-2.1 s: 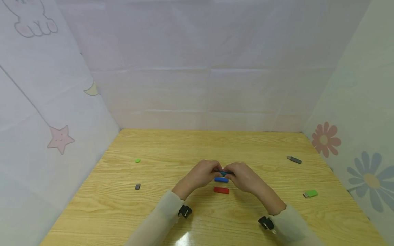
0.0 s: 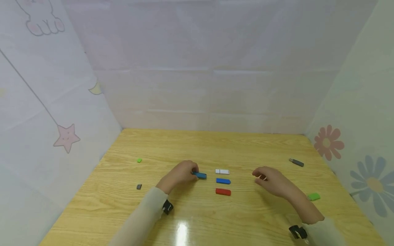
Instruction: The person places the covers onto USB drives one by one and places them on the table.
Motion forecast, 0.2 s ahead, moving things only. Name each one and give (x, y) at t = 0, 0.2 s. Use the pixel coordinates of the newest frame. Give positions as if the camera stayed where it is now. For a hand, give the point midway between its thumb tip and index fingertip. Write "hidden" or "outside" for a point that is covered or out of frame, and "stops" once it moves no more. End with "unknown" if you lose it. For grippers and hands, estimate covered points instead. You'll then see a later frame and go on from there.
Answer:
right hand: (259, 179) (268, 182)

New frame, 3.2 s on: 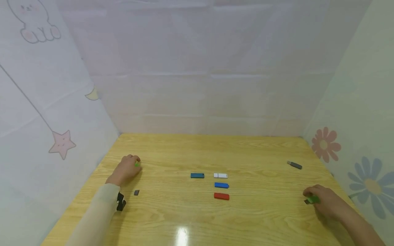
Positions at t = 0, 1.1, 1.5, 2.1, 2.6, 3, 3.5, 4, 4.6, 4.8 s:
green USB drive: (313, 200) (311, 200) (312, 200) (312, 199) (304, 192) (302, 192) (297, 192) (293, 191) (284, 190) (281, 189)
green USB cap: (137, 165) (136, 165) (137, 164) (137, 163) (145, 163) (152, 165) (161, 167) (168, 170) (176, 173) (178, 173)
left hand: (144, 165) (140, 166) (141, 165) (141, 164) (148, 164) (156, 166) (165, 170) (173, 172) (181, 175) (183, 175)
right hand: (315, 201) (316, 203) (317, 203) (318, 202) (311, 196) (308, 196) (303, 196) (298, 196) (288, 193) (285, 192)

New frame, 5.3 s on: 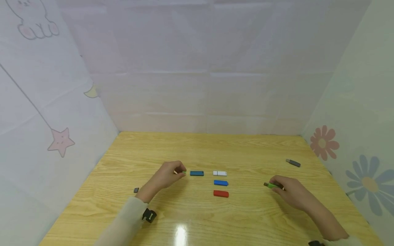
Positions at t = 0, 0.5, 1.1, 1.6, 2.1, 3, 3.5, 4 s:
green USB drive: (272, 186) (265, 185) (258, 185) (251, 183) (244, 182) (235, 182) (231, 180) (229, 180)
green USB cap: (184, 172) (191, 174) (200, 176) (207, 177) (213, 177) (219, 177) stops
left hand: (189, 174) (197, 176) (205, 178) (213, 179) (219, 180) (225, 180) stops
right hand: (275, 189) (268, 188) (261, 188) (255, 186) (248, 185) (239, 184) (235, 183) (233, 183)

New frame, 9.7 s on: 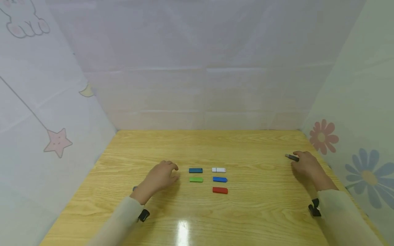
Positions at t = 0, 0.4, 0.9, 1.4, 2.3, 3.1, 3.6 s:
gray USB drive: (292, 158) (293, 157) (293, 157) (291, 157) (292, 157) (275, 165) (256, 174)
gray USB cap: (134, 188) (134, 188) (134, 188) (134, 188) (135, 189) (158, 179) (180, 176)
left hand: (181, 176) (168, 177) (151, 183) (146, 186) (141, 191) (164, 182) (186, 178)
right hand: (299, 158) (300, 157) (299, 156) (296, 158) (297, 159) (278, 167) (259, 176)

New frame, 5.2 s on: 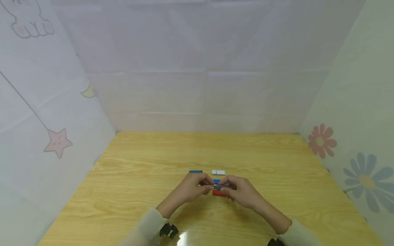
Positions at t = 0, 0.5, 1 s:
gray USB drive: (220, 187) (218, 185) (209, 183)
right hand: (224, 190) (221, 189) (215, 186)

